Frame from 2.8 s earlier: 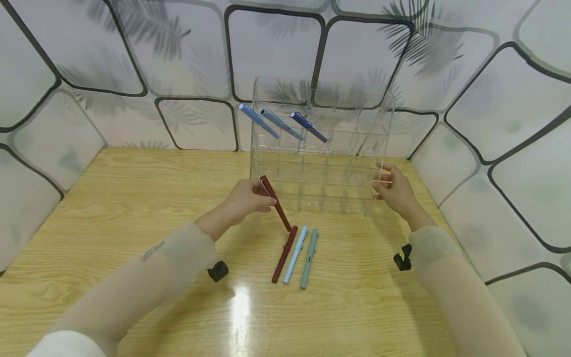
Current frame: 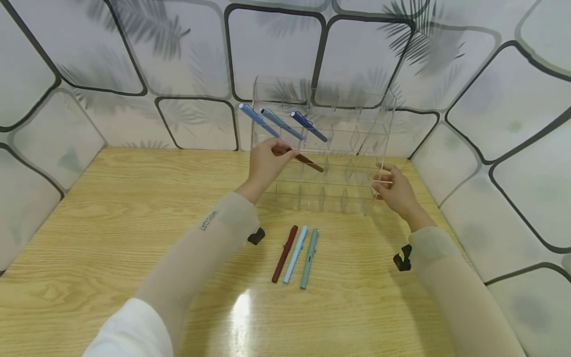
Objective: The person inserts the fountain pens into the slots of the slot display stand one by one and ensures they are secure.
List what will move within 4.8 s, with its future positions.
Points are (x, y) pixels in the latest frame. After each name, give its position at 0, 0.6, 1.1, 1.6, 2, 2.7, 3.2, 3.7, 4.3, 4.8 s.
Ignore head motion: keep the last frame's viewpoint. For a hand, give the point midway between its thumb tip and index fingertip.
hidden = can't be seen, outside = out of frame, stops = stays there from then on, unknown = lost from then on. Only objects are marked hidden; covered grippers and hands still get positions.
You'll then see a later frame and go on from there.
dark red fountain pen: (285, 254) (285, 254) (285, 254) (285, 254) (285, 254) (285, 254) (285, 254) (285, 254) (282, 250) (274, 245)
left hand: (295, 150) (295, 150) (296, 150) (296, 151) (296, 151) (286, 161) (284, 201) (290, 232) (287, 239) (280, 238)

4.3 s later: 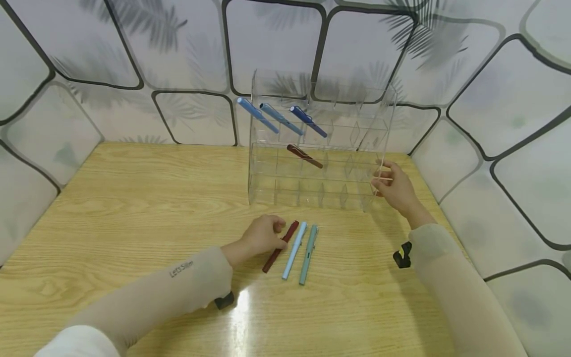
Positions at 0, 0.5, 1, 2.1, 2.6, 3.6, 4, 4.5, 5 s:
dark red fountain pen: (281, 247) (273, 242) (271, 231) (255, 143) (263, 143) (281, 153) stops
left hand: (286, 236) (279, 235) (277, 224) (251, 140) (261, 140) (274, 146) (272, 146) (269, 144) (267, 145)

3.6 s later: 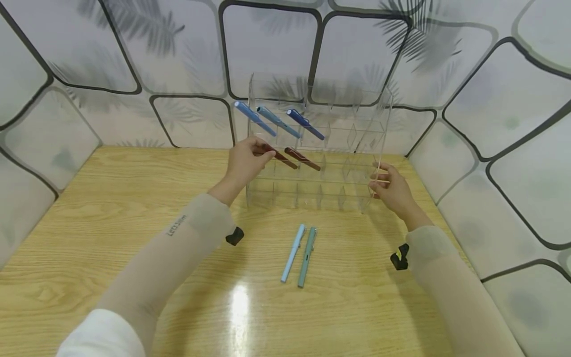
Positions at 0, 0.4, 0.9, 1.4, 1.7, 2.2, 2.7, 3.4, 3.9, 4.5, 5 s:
pale blue fountain pen: (293, 253) (293, 253) (293, 253) (293, 253) (293, 253) (293, 253) (293, 253) (293, 253) (293, 253) (291, 249) (282, 245)
left hand: (271, 149) (270, 149) (266, 146) (264, 147) (265, 148) (265, 148) (255, 151) (277, 215) (295, 239) (294, 242) (285, 237)

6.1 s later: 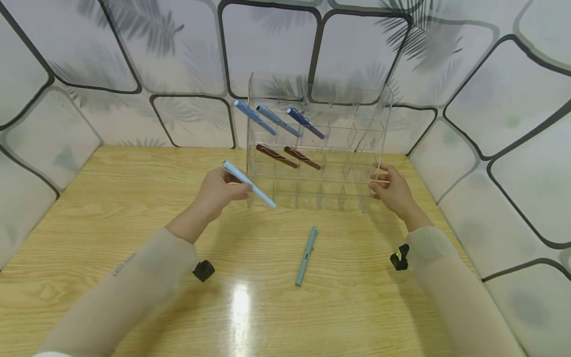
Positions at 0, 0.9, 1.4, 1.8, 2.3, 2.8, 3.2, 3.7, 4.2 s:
pale blue fountain pen: (249, 184) (240, 147) (250, 150) (253, 151) stops
left hand: (250, 183) (242, 146) (250, 146) (250, 148) (243, 144) stops

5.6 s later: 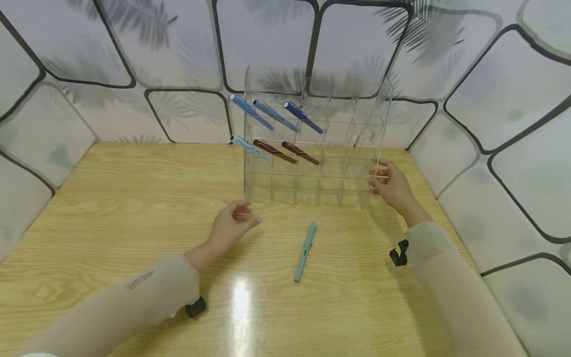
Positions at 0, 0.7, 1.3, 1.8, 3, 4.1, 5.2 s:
gray-green fountain pen: (305, 252) (305, 252) (306, 252) (299, 248) (250, 181) stops
left hand: (256, 212) (306, 233) (312, 243) (304, 241) (252, 182) (249, 179) (244, 177)

